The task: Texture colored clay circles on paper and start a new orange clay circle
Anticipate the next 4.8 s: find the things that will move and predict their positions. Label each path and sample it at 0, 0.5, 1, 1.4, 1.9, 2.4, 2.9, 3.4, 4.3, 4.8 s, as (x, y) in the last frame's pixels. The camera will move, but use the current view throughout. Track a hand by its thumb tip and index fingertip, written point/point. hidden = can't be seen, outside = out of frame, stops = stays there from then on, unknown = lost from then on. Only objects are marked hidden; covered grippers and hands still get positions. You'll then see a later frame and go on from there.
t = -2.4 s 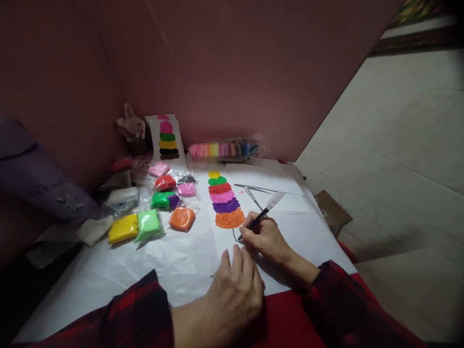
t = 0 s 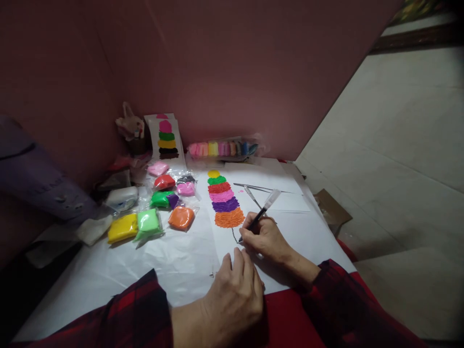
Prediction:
left hand: (259, 278)/(255, 264) (260, 280)/(254, 264) (259, 280)/(255, 264) (260, 279)/(255, 265) (259, 279)/(255, 265) (262, 285)/(257, 274) stops

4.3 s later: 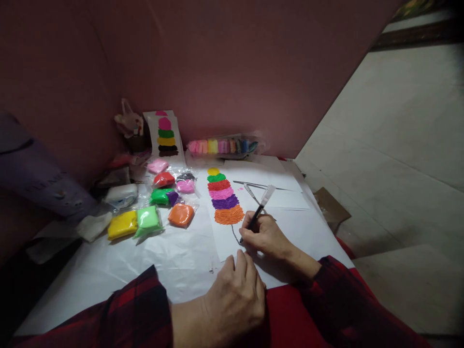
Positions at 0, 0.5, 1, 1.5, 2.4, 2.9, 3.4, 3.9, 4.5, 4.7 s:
black pen with clear cap: (257, 215) (259, 213) (269, 222) stops

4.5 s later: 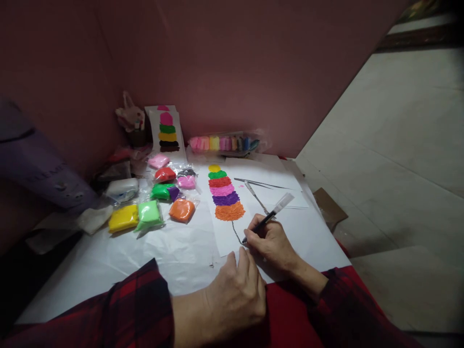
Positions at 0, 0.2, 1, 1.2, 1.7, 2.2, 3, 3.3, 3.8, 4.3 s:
left hand: (260, 281)/(257, 266) (261, 281)/(257, 267) (259, 284)/(257, 270) (259, 283)/(257, 271) (259, 282)/(257, 270) (260, 283)/(258, 272) stops

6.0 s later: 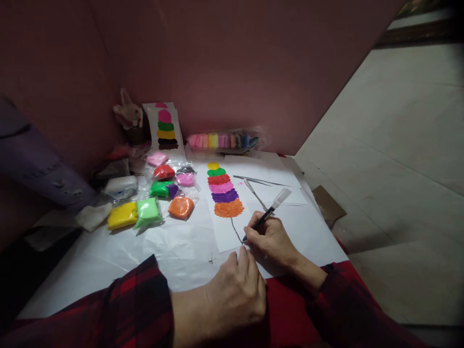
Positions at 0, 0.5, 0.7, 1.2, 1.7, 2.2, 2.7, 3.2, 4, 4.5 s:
black pen with clear cap: (265, 217) (266, 216) (266, 215) (266, 215) (266, 216) (266, 216) (266, 216) (265, 216) (272, 212) (276, 211)
left hand: (260, 279)/(257, 270) (259, 279)/(256, 273) (258, 280)/(255, 273) (258, 280)/(257, 270) (257, 281)/(257, 273) (256, 281)/(256, 272) (256, 282)/(257, 274) (257, 281)/(257, 271) (270, 287)/(265, 281) (270, 294)/(261, 299)
right hand: (246, 228)/(252, 234) (245, 228)/(252, 233) (246, 228)/(252, 234) (246, 228)/(253, 233) (247, 230)/(254, 235) (247, 229)/(253, 235) (248, 230)/(254, 235) (247, 229)/(254, 235) (246, 219)/(255, 226) (252, 211)/(251, 213)

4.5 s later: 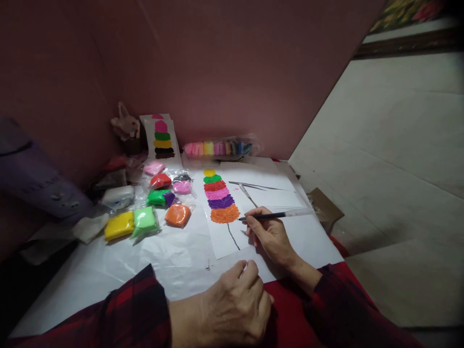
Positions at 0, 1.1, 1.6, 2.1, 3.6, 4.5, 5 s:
black pen with clear cap: (270, 216) (258, 204) (245, 232) (249, 217) (248, 221) (157, 231) (144, 222)
left hand: (267, 299)/(258, 304) (269, 279)/(262, 283) (242, 224)/(243, 220) (234, 210)/(230, 217) (223, 206)/(223, 214) (172, 190)/(167, 189) (186, 193)/(188, 191)
right hand: (247, 217)/(247, 218) (252, 211)/(263, 227) (247, 233)/(248, 240) (259, 213)/(260, 216) (230, 220)/(225, 217) (248, 222)/(239, 218) (242, 211)/(239, 205)

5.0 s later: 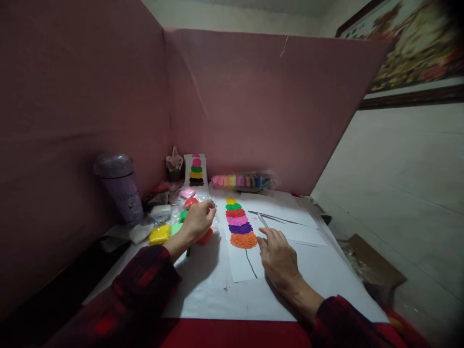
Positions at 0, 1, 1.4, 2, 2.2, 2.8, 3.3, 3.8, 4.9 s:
paper strip with rainbow clay layers and drawn stem: (242, 233) (239, 236) (246, 247) (247, 227) (230, 194) (213, 173) (202, 165) (198, 186) (198, 184)
left hand: (214, 213)/(216, 212) (222, 229)/(221, 220) (226, 241)/(226, 226) (228, 215)/(224, 202) (200, 192)/(200, 191) (196, 192)/(193, 188) (192, 201)/(187, 197) (187, 195)/(183, 193) (190, 183)/(187, 182)
right hand: (261, 236)/(259, 231) (256, 236)/(256, 234) (259, 229)/(253, 229) (250, 206)/(249, 200) (237, 177)/(237, 170) (218, 158)/(218, 154) (209, 159)/(210, 156) (204, 175)/(204, 173) unknown

